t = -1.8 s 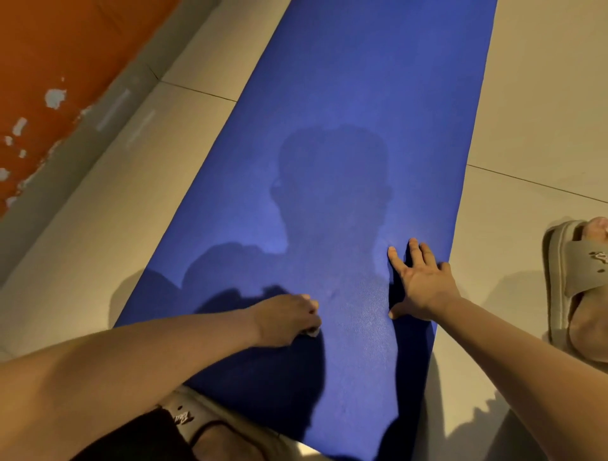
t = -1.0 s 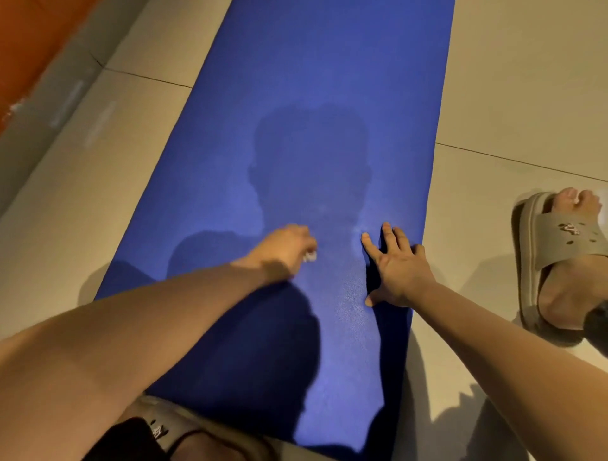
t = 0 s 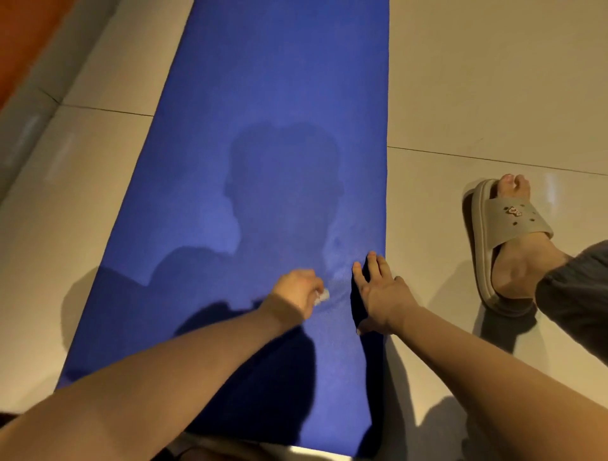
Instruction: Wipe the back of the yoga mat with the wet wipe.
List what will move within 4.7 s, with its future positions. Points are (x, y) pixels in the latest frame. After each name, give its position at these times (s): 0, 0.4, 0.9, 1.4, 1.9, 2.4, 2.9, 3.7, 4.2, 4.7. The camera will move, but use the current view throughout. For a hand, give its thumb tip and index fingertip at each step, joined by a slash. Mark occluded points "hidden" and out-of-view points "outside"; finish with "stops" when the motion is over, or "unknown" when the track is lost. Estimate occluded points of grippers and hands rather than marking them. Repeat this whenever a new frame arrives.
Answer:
blue yoga mat: (264, 176) (264, 176) (264, 176) (273, 174) (278, 188) (279, 189) (282, 184) (267, 155) (276, 152) (298, 125)
white wet wipe: (322, 297) (311, 254) (335, 306) (357, 324) (356, 247) (376, 242) (392, 294) (371, 243) (366, 230) (339, 268)
left hand: (308, 293)/(311, 299) (299, 254)/(305, 257) (329, 301)/(327, 307) (346, 320)/(348, 322) (345, 245)/(346, 251) (371, 238)/(368, 246) (388, 287)/(390, 286) (360, 392)/(338, 400) (338, 390)/(331, 416) (354, 391)/(313, 410)
right hand: (356, 327)/(356, 259) (355, 323)/(357, 257) (377, 291)/(359, 259) (392, 285)/(388, 277) (390, 300)/(375, 291) (395, 288)/(392, 295) (398, 288)/(382, 287) (367, 239)/(384, 237) (374, 222)/(397, 242) (369, 281)/(365, 282)

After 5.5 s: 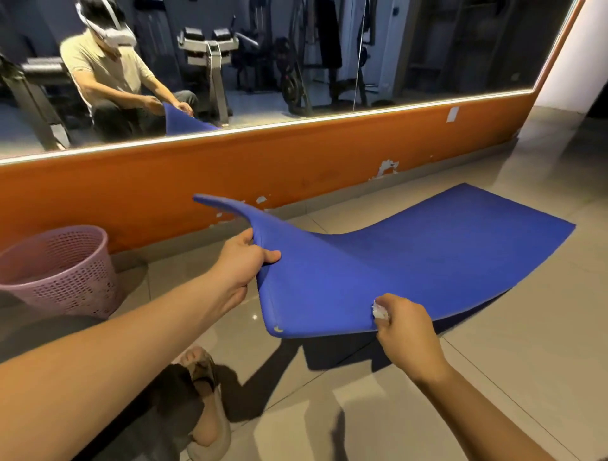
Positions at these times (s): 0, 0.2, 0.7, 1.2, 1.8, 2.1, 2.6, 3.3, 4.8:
blue yoga mat: (399, 261) (393, 242) (365, 255) (357, 260) (357, 251) (360, 249) (357, 246) (352, 244) (348, 250)
white wet wipe: (380, 311) (358, 294) (337, 305) (334, 321) (319, 299) (248, 284) (275, 275) (260, 273) (270, 264)
left hand: (280, 256)/(278, 231) (263, 220)/(266, 186) (241, 234)/(243, 206) (235, 246)/(235, 224) (236, 235)/(236, 214) (230, 235)/(230, 218) (237, 238)/(239, 220) (227, 248)/(226, 243) (234, 256)/(237, 248)
right hand: (385, 315)/(381, 319) (353, 295)/(350, 302) (337, 299)/(336, 308) (336, 318)/(334, 327) (321, 295)/(321, 305) (246, 280)/(248, 290) (283, 272)/(283, 281) (259, 267)/(267, 282) (271, 259)/(283, 272)

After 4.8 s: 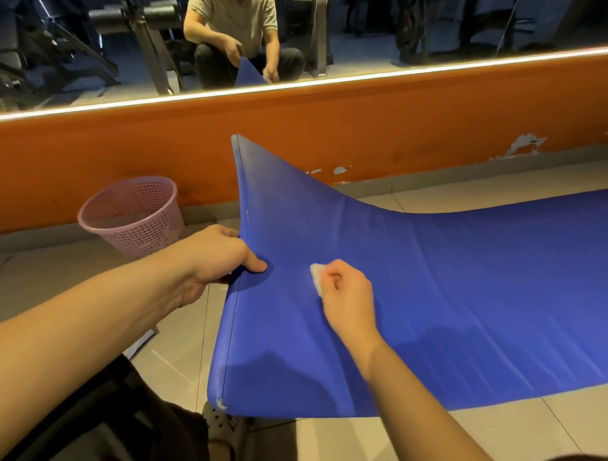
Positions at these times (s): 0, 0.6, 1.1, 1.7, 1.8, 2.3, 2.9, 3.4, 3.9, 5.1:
blue yoga mat: (437, 299) (439, 301) (440, 300) (433, 296) (435, 296) (430, 295) (435, 284) (422, 279) (410, 277) (432, 299)
white wet wipe: (317, 278) (334, 275) (339, 275) (311, 241) (316, 242) (319, 246) (341, 261) (287, 235) (288, 247) (314, 269)
left hand: (264, 268)/(272, 256) (275, 270)/(283, 255) (287, 277)/(293, 264) (285, 287)/(297, 273) (285, 285)/(298, 270) (282, 288)/(299, 252) (276, 283)/(293, 229) (260, 267)/(280, 225) (261, 250)/(281, 219) (279, 261)/(288, 236)
right hand: (320, 271)/(333, 291) (336, 269)/(346, 291) (340, 269)/(354, 289) (309, 233)/(314, 252) (316, 236)/(320, 255) (316, 239)/(328, 260) (343, 258)/(346, 268) (289, 236)/(291, 245) (288, 246)/(304, 260) (314, 263)/(315, 277)

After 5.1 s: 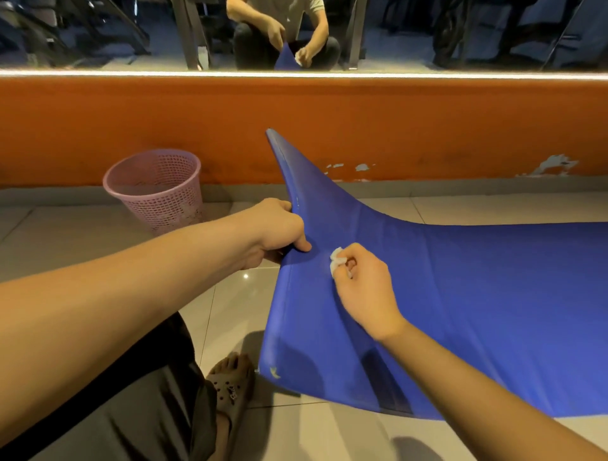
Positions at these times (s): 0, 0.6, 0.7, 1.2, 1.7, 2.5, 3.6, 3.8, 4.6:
blue yoga mat: (456, 306) (449, 311) (452, 311) (451, 309) (440, 315) (438, 316) (427, 310) (445, 309) (487, 333)
white wet wipe: (337, 261) (304, 294) (320, 302) (343, 318) (317, 350) (343, 380) (215, 317) (263, 309) (300, 284)
left hand: (305, 248)/(316, 225) (298, 241)/(310, 220) (299, 247)/(311, 223) (305, 249)/(315, 224) (305, 244)/(312, 224) (299, 231)/(300, 214) (299, 225)/(300, 211) (302, 224)/(306, 211) (303, 238)/(316, 221)
right hand: (337, 255)/(337, 270) (301, 301)/(303, 308) (319, 306)/(323, 313) (342, 317)/(344, 329) (320, 350)/(313, 360) (347, 382)/(337, 379) (218, 323)/(204, 327) (274, 312)/(262, 319) (321, 283)/(300, 288)

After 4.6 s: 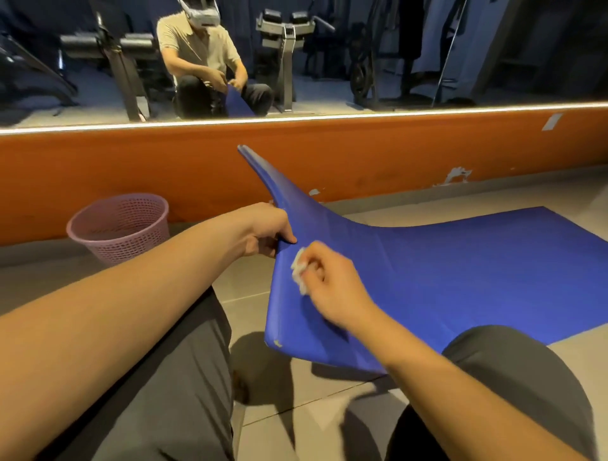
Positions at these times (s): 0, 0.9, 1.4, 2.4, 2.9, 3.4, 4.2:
blue yoga mat: (427, 280) (388, 254) (373, 257) (373, 255) (363, 251) (376, 251) (368, 258)
white wet wipe: (300, 270) (279, 233) (275, 237) (291, 249) (271, 237) (279, 222) (279, 268)
left hand: (293, 240)/(299, 228) (269, 233)/(279, 220) (278, 217)/(283, 226) (270, 240)/(277, 234) (262, 231)/(273, 230) (268, 229)/(276, 238) (266, 222)/(269, 236)
right hand: (314, 268)/(302, 272) (286, 231)/(279, 233) (281, 240)/(278, 240) (297, 245)/(291, 244) (278, 233)/(273, 236) (281, 219)/(278, 223) (280, 270)/(280, 272)

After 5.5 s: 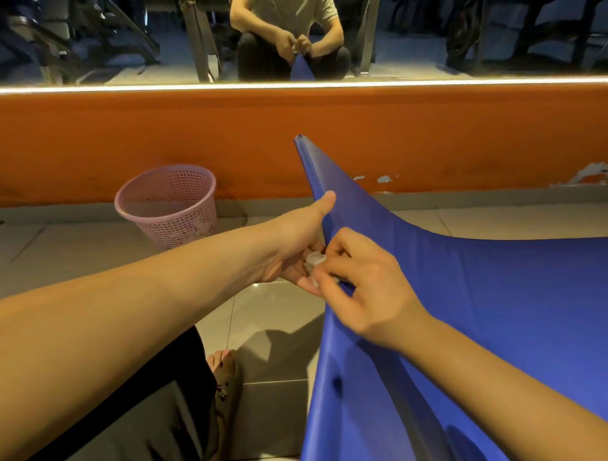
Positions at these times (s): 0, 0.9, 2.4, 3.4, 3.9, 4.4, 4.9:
blue yoga mat: (485, 323) (500, 334) (511, 326) (492, 351) (491, 355) (488, 356) (498, 357)
white wet wipe: (316, 263) (370, 217) (354, 264) (344, 315) (326, 345) (327, 317) (332, 304)
left hand: (335, 191)/(338, 265) (349, 189)/(358, 261) (343, 191)/(344, 264) (356, 201)/(341, 267) (349, 263)/(338, 274) (338, 263)/(331, 273) (344, 267)/(337, 267)
right hand: (319, 268)/(327, 284) (363, 219)/(372, 204) (349, 263)/(350, 270) (337, 308)/(331, 315) (324, 335)/(315, 340) (333, 312)/(325, 316) (330, 299)/(325, 301)

